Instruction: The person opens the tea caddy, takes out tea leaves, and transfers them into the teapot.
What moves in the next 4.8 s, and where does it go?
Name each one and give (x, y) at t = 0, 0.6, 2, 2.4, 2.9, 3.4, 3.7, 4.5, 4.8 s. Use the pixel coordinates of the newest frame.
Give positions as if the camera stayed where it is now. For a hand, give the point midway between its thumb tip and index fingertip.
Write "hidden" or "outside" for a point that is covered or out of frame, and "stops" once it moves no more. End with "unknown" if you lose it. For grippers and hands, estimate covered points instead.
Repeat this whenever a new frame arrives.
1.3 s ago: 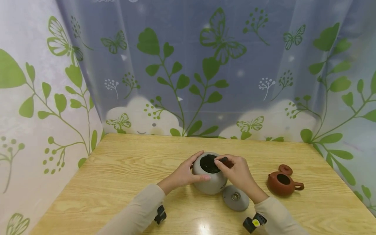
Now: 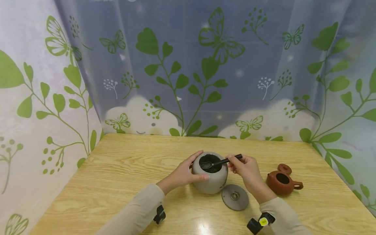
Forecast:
black tea scoop: (222, 162) (227, 159) (264, 157) (278, 161) (297, 169) (307, 178) (308, 179) (304, 176) (304, 177)
right hand: (225, 155) (231, 152) (268, 152) (282, 156) (299, 164) (309, 173) (310, 174) (304, 171) (305, 171)

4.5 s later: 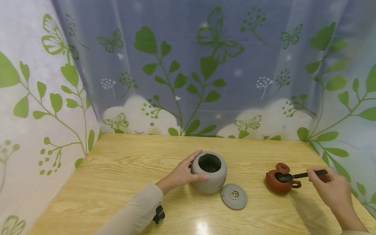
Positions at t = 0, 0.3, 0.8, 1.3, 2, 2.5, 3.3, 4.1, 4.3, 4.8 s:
black tea scoop: (302, 175) (302, 176) (303, 174) (289, 168) (259, 161) (236, 160) (223, 161) (219, 164) stops
right hand: (302, 169) (303, 169) (302, 168) (291, 163) (262, 155) (240, 152) (221, 155) (215, 160) (216, 159) (221, 158)

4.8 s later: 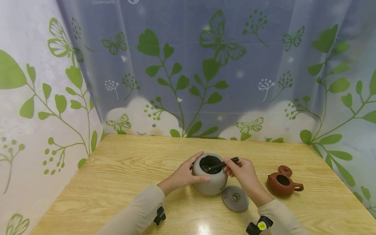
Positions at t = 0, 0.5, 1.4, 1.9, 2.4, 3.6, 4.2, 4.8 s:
black tea scoop: (222, 164) (223, 162) (230, 159) (240, 157) (256, 157) (302, 168) (310, 181) (308, 182)
right hand: (222, 159) (226, 156) (235, 153) (245, 152) (261, 151) (304, 163) (313, 174) (308, 175)

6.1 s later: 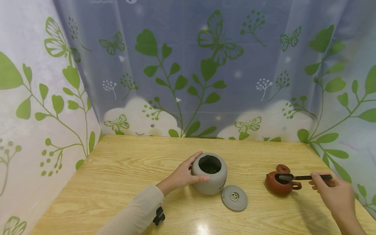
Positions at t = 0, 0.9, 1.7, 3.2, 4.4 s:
black tea scoop: (304, 178) (280, 166) (249, 161) (231, 161) (228, 162)
right hand: (304, 173) (280, 163) (251, 158) (234, 162) (233, 163)

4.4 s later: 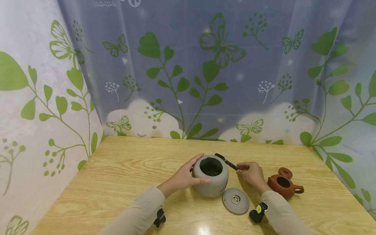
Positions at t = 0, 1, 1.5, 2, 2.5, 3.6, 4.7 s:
left hand: (206, 162) (215, 155) (250, 161) (268, 175) (273, 181) stops
right hand: (235, 166) (256, 152) (286, 157) (287, 166) (282, 166) (280, 167) (279, 173)

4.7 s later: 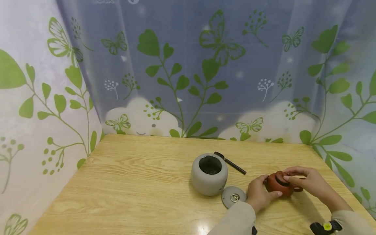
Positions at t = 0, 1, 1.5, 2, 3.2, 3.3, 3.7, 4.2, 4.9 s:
left hand: (271, 180) (270, 180) (269, 174) (254, 154) (203, 161) stops
right hand: (278, 172) (278, 174) (277, 169) (267, 163) (230, 189) (230, 191) (231, 194) (230, 194) (234, 192)

